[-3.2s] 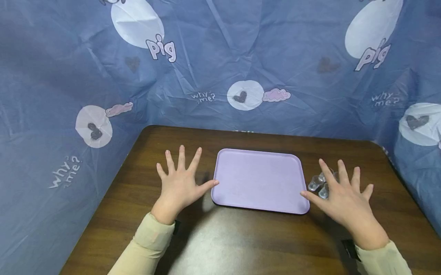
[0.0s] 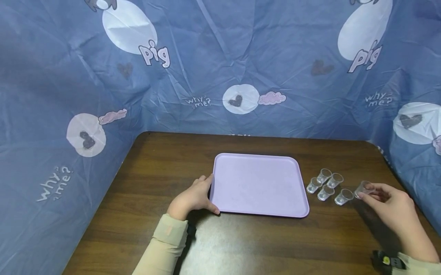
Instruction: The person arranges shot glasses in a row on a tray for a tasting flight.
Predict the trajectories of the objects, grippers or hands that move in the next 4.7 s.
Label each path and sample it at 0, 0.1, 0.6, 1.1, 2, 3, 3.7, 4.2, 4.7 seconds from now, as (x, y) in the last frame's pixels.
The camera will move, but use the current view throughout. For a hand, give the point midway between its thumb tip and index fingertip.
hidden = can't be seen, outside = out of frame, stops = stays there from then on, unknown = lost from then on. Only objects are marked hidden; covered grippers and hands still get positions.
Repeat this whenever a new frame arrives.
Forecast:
clear shot glass: (362, 189) (361, 188) (341, 177) (300, 171) (250, 172) (226, 177) stops
right hand: (353, 189) (351, 187) (331, 176) (293, 172) (246, 174) (224, 176) (223, 177) (223, 177) (248, 167)

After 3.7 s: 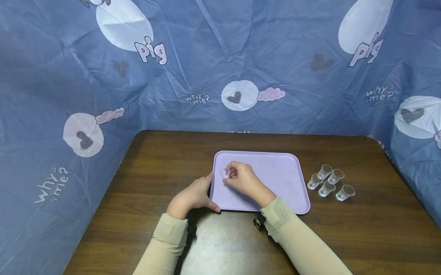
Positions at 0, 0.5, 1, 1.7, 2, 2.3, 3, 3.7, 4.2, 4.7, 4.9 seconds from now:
clear shot glass: (345, 193) (345, 193) (345, 193) (345, 193) (345, 193) (345, 193) (344, 193) (344, 192) (346, 186) (343, 180) (336, 176)
right hand: (223, 175) (223, 175) (248, 164) (305, 162) (324, 168) (336, 175) (335, 189) (334, 189) (336, 183) (332, 177) (326, 175)

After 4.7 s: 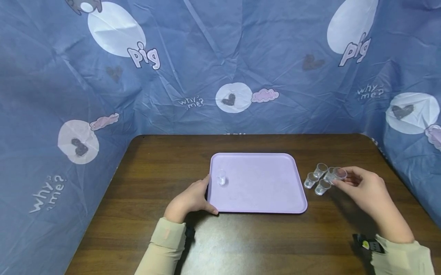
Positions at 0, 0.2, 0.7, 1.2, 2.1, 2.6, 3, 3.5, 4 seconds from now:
clear shot glass: (338, 177) (331, 174) (308, 173) (287, 172) (259, 174) (248, 175) (240, 176) (235, 177) (234, 177)
right hand: (327, 175) (322, 173) (301, 173) (280, 173) (254, 174) (243, 175) (236, 175) (232, 176) (231, 176)

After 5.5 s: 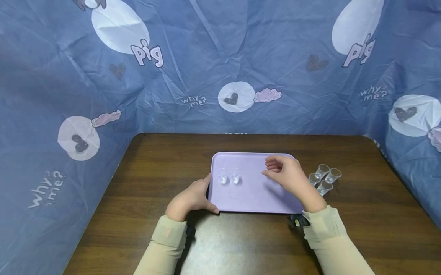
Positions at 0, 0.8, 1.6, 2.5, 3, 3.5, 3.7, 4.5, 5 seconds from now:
right hand: (259, 166) (284, 165) (305, 168) (320, 175) (322, 179) (319, 184) (319, 185) stops

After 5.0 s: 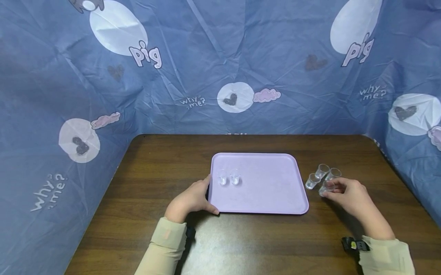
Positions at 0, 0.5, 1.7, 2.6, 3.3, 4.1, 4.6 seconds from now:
clear shot glass: (327, 189) (327, 185) (314, 174) (285, 172) (259, 176) (250, 177) (249, 177)
right hand: (317, 188) (319, 184) (306, 174) (277, 172) (254, 176) (246, 177) (245, 177)

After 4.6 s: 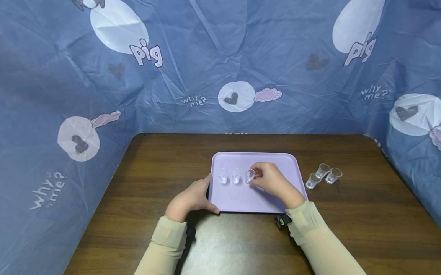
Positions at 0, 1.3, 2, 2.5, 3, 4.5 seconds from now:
right hand: (246, 176) (284, 162) (303, 168) (309, 172) (309, 177) (303, 176)

